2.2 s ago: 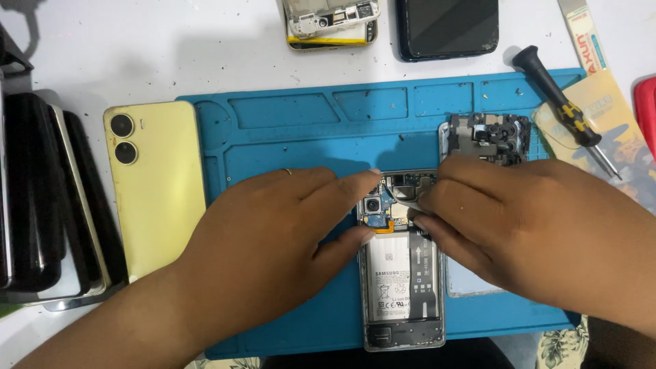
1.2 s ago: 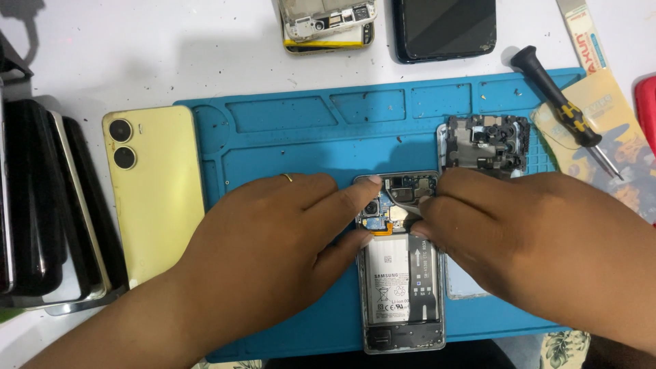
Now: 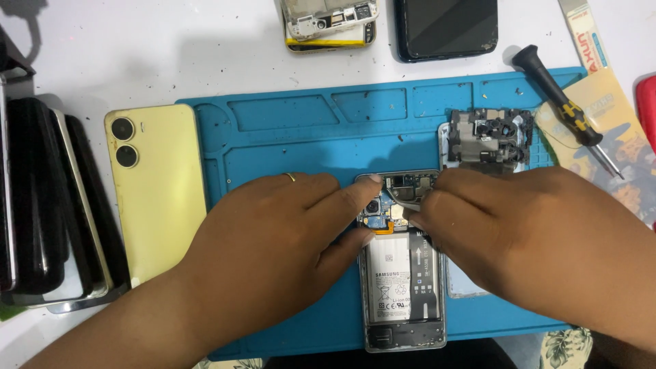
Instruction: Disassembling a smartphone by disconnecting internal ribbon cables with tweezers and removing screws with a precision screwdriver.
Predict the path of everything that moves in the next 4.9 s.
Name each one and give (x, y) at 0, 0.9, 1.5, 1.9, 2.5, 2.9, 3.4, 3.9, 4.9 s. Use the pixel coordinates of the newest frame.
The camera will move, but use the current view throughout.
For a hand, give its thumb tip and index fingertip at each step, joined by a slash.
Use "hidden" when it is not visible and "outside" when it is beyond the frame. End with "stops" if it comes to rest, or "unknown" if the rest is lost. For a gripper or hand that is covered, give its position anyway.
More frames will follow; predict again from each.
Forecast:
curved metal tweezers: (415, 207) (419, 206) (416, 199) (416, 201) (416, 196) (438, 199) (522, 162) (546, 109) (533, 124)
black motherboard cover with graphite sheet: (489, 144) (489, 144) (489, 144) (489, 144) (489, 144) (489, 144) (489, 144) (505, 135) (500, 138)
right hand: (435, 231)/(435, 215) (449, 243)/(427, 219) (427, 219)/(444, 201) (428, 221)/(444, 203) (428, 222)/(446, 206) (458, 232)/(451, 204) (538, 171)/(534, 174) (516, 120)/(501, 93) (507, 134)/(518, 124)

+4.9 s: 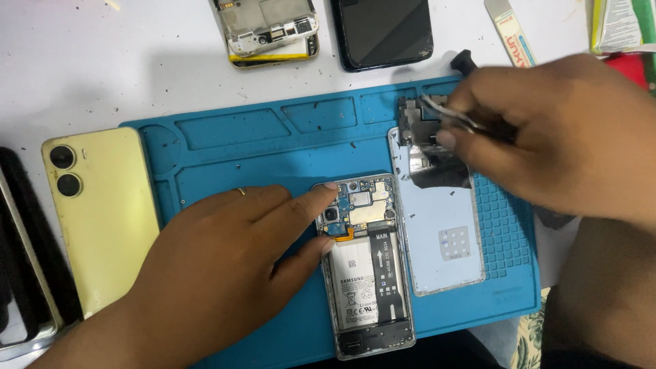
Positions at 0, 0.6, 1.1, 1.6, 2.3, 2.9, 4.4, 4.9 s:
curved metal tweezers: (474, 124) (477, 112) (473, 125) (471, 130) (441, 183) (444, 171) (432, 177) (446, 147)
black motherboard cover with graphite sheet: (435, 141) (435, 140) (434, 164) (435, 164) (429, 157) (429, 176) (432, 173) (438, 184)
left hand: (323, 247)/(329, 190) (323, 248)/(331, 188) (322, 246)/(330, 189) (321, 246)/(330, 188) (323, 246)/(330, 186) (322, 245)/(329, 188) (321, 254)/(319, 184) (317, 254)/(319, 181)
right hand: (451, 135)/(461, 125) (458, 139)/(450, 76) (455, 154)/(448, 103) (456, 155)/(448, 106) (450, 195)/(406, 173) (443, 186)/(404, 158) (453, 189)/(431, 165) (452, 181)/(426, 125)

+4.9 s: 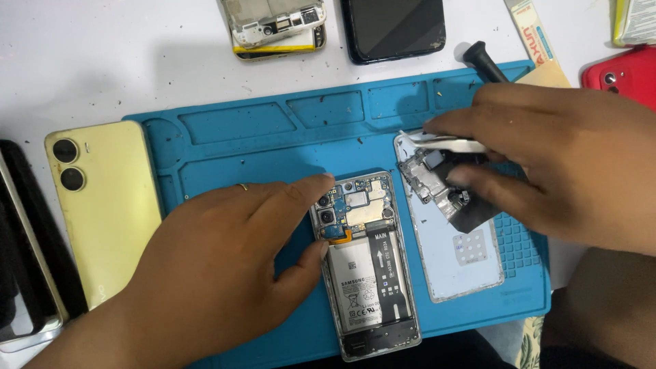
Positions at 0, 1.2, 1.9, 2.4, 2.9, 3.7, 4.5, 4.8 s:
curved metal tweezers: (456, 145) (419, 187) (465, 152) (434, 205) (414, 211) (469, 213) (460, 176) (458, 131)
black motherboard cover with graphite sheet: (448, 184) (430, 178) stops
left hand: (322, 253)/(325, 178) (319, 253)/(321, 185) stops
right hand: (461, 181)/(436, 122) (421, 183)/(399, 174) (481, 161)/(455, 143) (454, 195)/(422, 190) (435, 194)/(415, 185) (465, 224)/(439, 211) (467, 192)/(467, 158) (483, 149)/(458, 128)

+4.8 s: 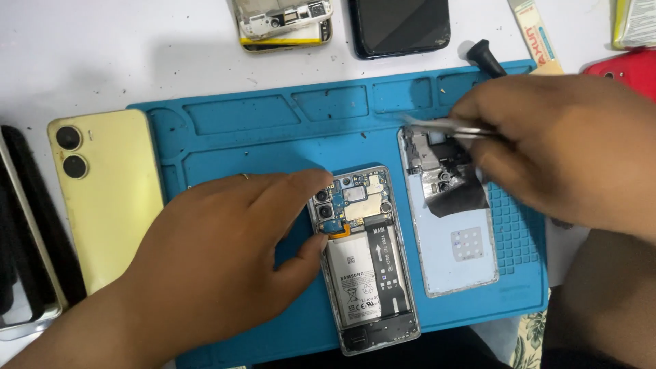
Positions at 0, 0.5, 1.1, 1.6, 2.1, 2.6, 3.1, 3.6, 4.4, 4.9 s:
curved metal tweezers: (459, 128) (465, 129) (457, 150) (438, 199) (416, 203) (410, 200) (411, 202) (410, 200) (416, 190) (415, 188)
left hand: (318, 243)/(324, 178) (318, 244)/(322, 179) (318, 245)/(325, 185) (320, 246)/(324, 183) (319, 247)/(325, 184) (319, 245)/(325, 182) (320, 246)/(326, 181) (320, 246)/(326, 181) (318, 243)/(328, 201) (316, 242)/(326, 203)
right hand: (484, 146)/(459, 125) (465, 139)/(455, 127) (454, 172)/(438, 142) (442, 218)/(425, 195) (432, 214)/(414, 190) (434, 214)/(419, 198) (434, 220)/(420, 194) (440, 212)/(416, 197) (432, 205)/(420, 179) (435, 199)/(423, 181)

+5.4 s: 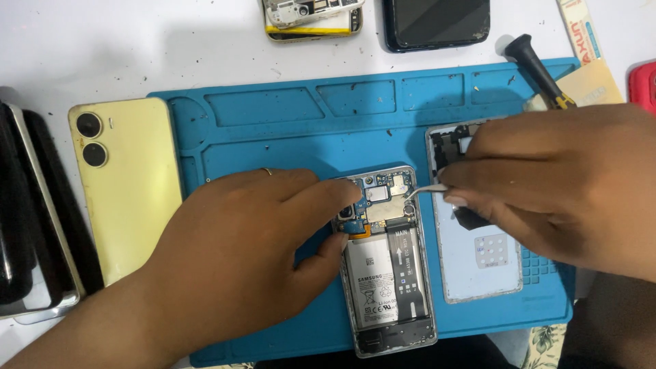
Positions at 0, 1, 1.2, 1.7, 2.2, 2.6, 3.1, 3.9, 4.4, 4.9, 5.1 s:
curved metal tweezers: (439, 188) (435, 205) (436, 210) (434, 185) (409, 192) (408, 190) (441, 171) (470, 160) (454, 181) (420, 174) (435, 180)
blue phone motherboard: (373, 201) (373, 201) (373, 201) (374, 200) (379, 200) (382, 198) (384, 195) (391, 177) (383, 179) (354, 166) (356, 163)
square rear camera module: (345, 213) (345, 213) (345, 213) (347, 211) (353, 211) (359, 210) (360, 203) (368, 213) (375, 220) (357, 206) (356, 205)
left hand: (337, 240)/(350, 199) (335, 242)/(349, 185) (335, 241)/(346, 185) (339, 243)/(349, 190) (344, 241)/(346, 191) (344, 238)/(348, 178) (342, 228)/(352, 171) (334, 212)/(371, 159) (348, 224)/(347, 115) (336, 203)/(326, 200) (342, 210)/(327, 200)
right hand: (455, 197)/(443, 185) (451, 220)/(439, 197) (453, 223)/(444, 199) (451, 204)/(440, 175) (431, 215)/(421, 182) (427, 215)/(415, 180) (439, 204)/(424, 143) (460, 156)/(449, 147) (472, 155)/(426, 161) (453, 198)/(418, 153) (443, 205)/(447, 181)

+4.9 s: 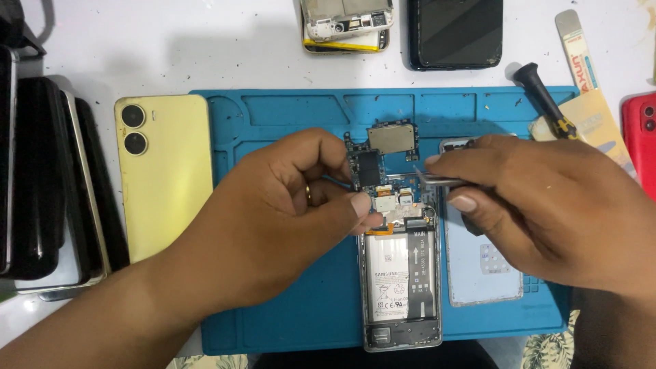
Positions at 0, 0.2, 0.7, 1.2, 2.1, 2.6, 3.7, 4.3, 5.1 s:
curved metal tweezers: (439, 180) (449, 188) (432, 187) (427, 189) (425, 200) (427, 195) (524, 185) (482, 194) (441, 207)
blue phone motherboard: (381, 168) (384, 166) (386, 168) (388, 177) (386, 189) (381, 183) (357, 161) (366, 166) (376, 188)
square rear camera module: (385, 203) (385, 202) (386, 206) (387, 213) (386, 224) (383, 218) (483, 198) hidden hidden
left hand: (365, 199)/(356, 196) (371, 206)/(358, 197) (375, 212)/(365, 200) (376, 213)/(360, 204) (381, 222)/(360, 211) (377, 215)/(364, 203) (351, 176)/(340, 182) (362, 183)/(350, 186) (382, 229)/(369, 201)
right hand: (468, 203)/(438, 161) (456, 211)/(460, 190) (463, 202)/(439, 173) (458, 204)/(433, 177) (455, 211)/(430, 186) (457, 207)/(426, 176) (536, 185)/(520, 167) (488, 213)/(465, 175) (448, 223)/(418, 198)

